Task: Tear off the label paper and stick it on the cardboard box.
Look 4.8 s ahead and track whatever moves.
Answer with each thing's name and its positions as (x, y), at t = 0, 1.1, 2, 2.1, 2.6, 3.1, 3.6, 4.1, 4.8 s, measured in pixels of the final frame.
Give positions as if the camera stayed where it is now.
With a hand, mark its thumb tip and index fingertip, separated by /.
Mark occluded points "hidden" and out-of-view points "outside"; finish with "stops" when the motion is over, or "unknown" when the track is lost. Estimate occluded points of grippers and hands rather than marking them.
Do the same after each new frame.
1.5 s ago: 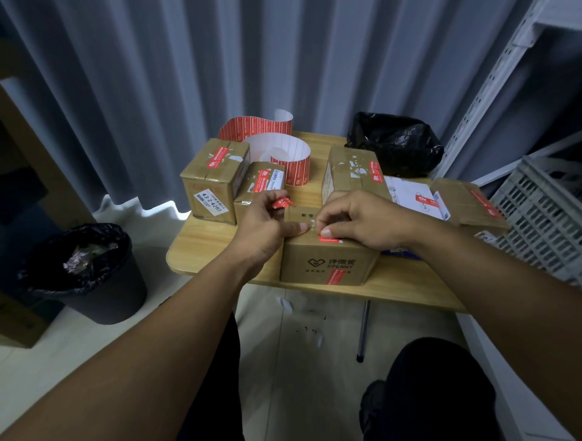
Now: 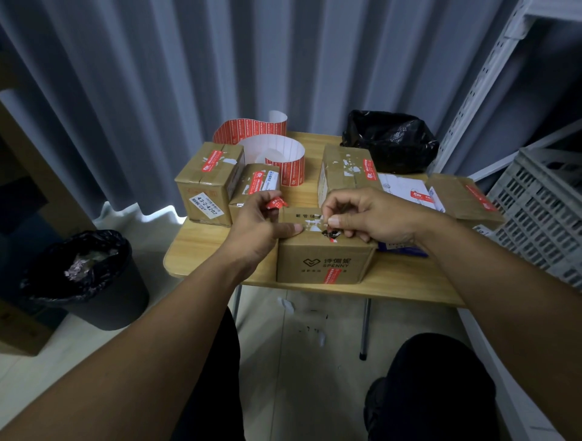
torn red label scraps: (276, 204) (329, 176) (367, 127) (372, 120) (377, 102) (389, 106) (393, 111) (373, 136) hidden
long curled strip of red labels: (264, 145) (264, 145) (264, 145) (264, 145) (264, 145) (264, 145) (264, 145) (264, 145) (274, 140)
left hand: (300, 230)/(282, 198) (326, 181)/(331, 169) (359, 134)/(364, 129) (363, 129)/(366, 124) (371, 111)/(378, 104) (383, 99)/(387, 104) (344, 108)/(345, 109) (324, 107)/(324, 104) (278, 104)/(279, 103)
right hand: (331, 219)/(328, 222) (331, 176)/(329, 169) (375, 129)/(368, 129) (380, 122)/(368, 123) (375, 104)/(376, 105) (390, 105)/(396, 110) (396, 110)/(391, 113) (387, 110)/(389, 112) (285, 170)/(282, 166)

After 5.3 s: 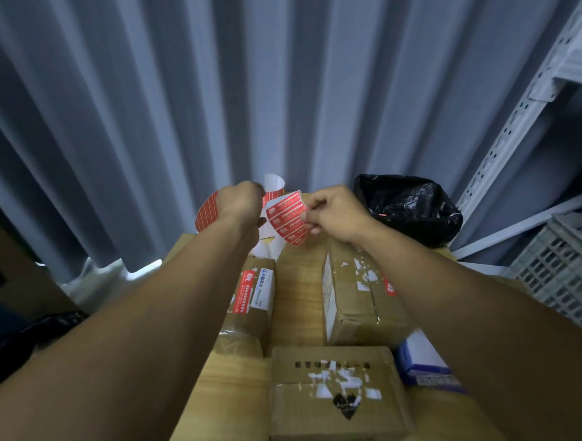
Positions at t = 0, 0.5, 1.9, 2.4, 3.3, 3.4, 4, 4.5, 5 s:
long curled strip of red labels: (271, 209) (276, 213) (281, 215) (281, 233) (263, 237) stops
red label sticker: hidden (294, 203) (301, 214) (323, 231) (341, 350) (338, 361) (339, 377) (337, 381) (336, 383)
left hand: (258, 193)/(261, 193) (288, 189)/(279, 199) (281, 189)/(287, 194) (283, 205)/(282, 207) (302, 356)/(302, 333) (303, 369)/(299, 340) (308, 387)/(305, 362) (310, 383)/(304, 361) (312, 388)/(305, 368)
right hand: (303, 217)/(304, 219) (307, 211)/(309, 213) (318, 215)/(319, 216) (347, 235)/(352, 233) (367, 352)/(364, 319) (366, 360)/(366, 332) (356, 378)/(363, 357) (358, 384)/(364, 364) (355, 384)/(363, 367)

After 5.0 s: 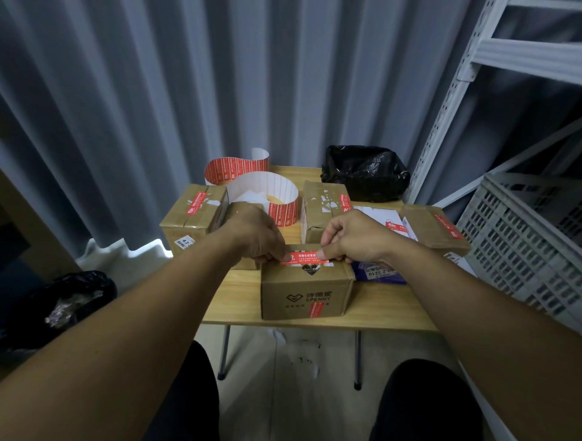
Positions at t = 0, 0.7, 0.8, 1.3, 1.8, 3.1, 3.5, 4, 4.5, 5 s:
left hand: (288, 260)/(283, 250) (289, 259)/(284, 250) (288, 259)/(283, 250) (289, 259)/(282, 250) (291, 260)/(282, 249) (268, 253)/(275, 242) (271, 257)/(275, 245) (282, 253)/(280, 245) (285, 295)/(280, 248) (289, 282)/(281, 236)
right hand: (317, 258)/(323, 250) (316, 260)/(323, 247) (321, 254)/(326, 239) (306, 251)/(333, 230) (317, 246)/(333, 241) (287, 243)/(331, 232) (285, 251)/(333, 233) (330, 248)/(338, 236) (333, 269)/(332, 242) (345, 263)/(337, 244)

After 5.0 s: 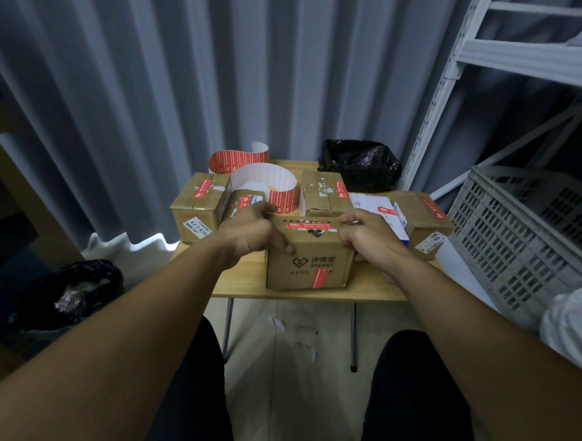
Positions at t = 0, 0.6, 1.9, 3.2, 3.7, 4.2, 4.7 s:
brown cardboard box with heart logo: (309, 255) (306, 264) (303, 264) (302, 265) (303, 265) (304, 265) (307, 262)
red label sticker: (319, 278) (316, 273) (313, 267) (312, 269) (312, 269) (315, 268) (317, 260)
left hand: (290, 252)/(282, 215) (282, 228)/(275, 239) (290, 242)/(280, 245) (291, 243)/(278, 244) (291, 242)/(278, 244) (295, 241)/(276, 238) (290, 278)/(282, 231)
right hand: (340, 236)/(333, 220) (328, 240)/(332, 238) (317, 248)/(312, 249) (308, 250)/(309, 252) (306, 248)/(309, 252) (310, 246)/(313, 250) (313, 236)/(317, 242)

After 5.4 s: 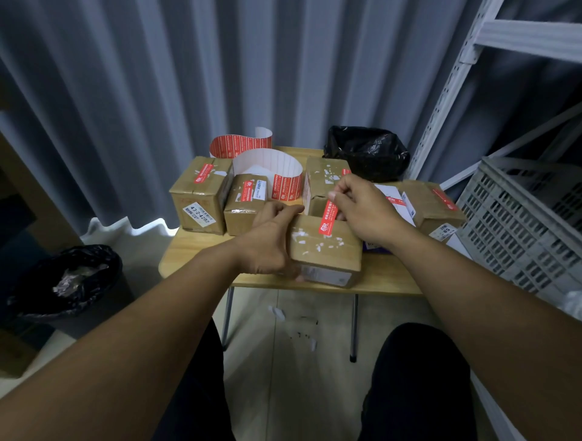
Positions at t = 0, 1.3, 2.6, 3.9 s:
red label sticker: (328, 218) (324, 200) (324, 207) (317, 230)
left hand: (302, 277)/(302, 207) (311, 208)/(309, 216) (301, 203)/(301, 203) (303, 223)/(299, 227)
right hand: (327, 190)/(332, 199) (334, 179)/(333, 185) (341, 199)/(343, 206) (331, 221)/(336, 228)

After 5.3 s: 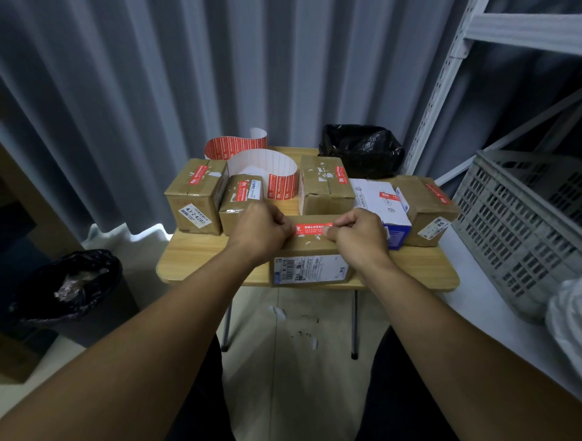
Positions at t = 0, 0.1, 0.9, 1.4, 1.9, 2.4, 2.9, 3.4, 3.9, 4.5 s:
brown cardboard box with heart logo: (312, 252) (312, 251) (312, 250) (311, 250) (305, 252) (307, 251) (308, 251) (308, 253) (301, 257) (263, 260)
red label sticker: (314, 229) (314, 229) (311, 229) (307, 228) (307, 227) (307, 230) (310, 230) (312, 231) (301, 231) (267, 236)
left hand: (292, 221)/(289, 229) (292, 221)/(290, 229) (294, 225)/(290, 223) (269, 228)/(276, 212) (270, 227)/(275, 211) (265, 226)/(271, 208) (291, 222)/(277, 218) (291, 231)/(285, 228) (278, 274)/(280, 229) (247, 289)/(249, 251)
right hand: (327, 226)/(334, 224) (336, 223)/(341, 217) (327, 221)/(344, 219) (312, 218)/(349, 214) (282, 221)/(349, 210) (328, 218)/(344, 217) (329, 220)/(342, 219) (329, 217)/(341, 222) (321, 215)/(329, 221) (284, 221)/(296, 200)

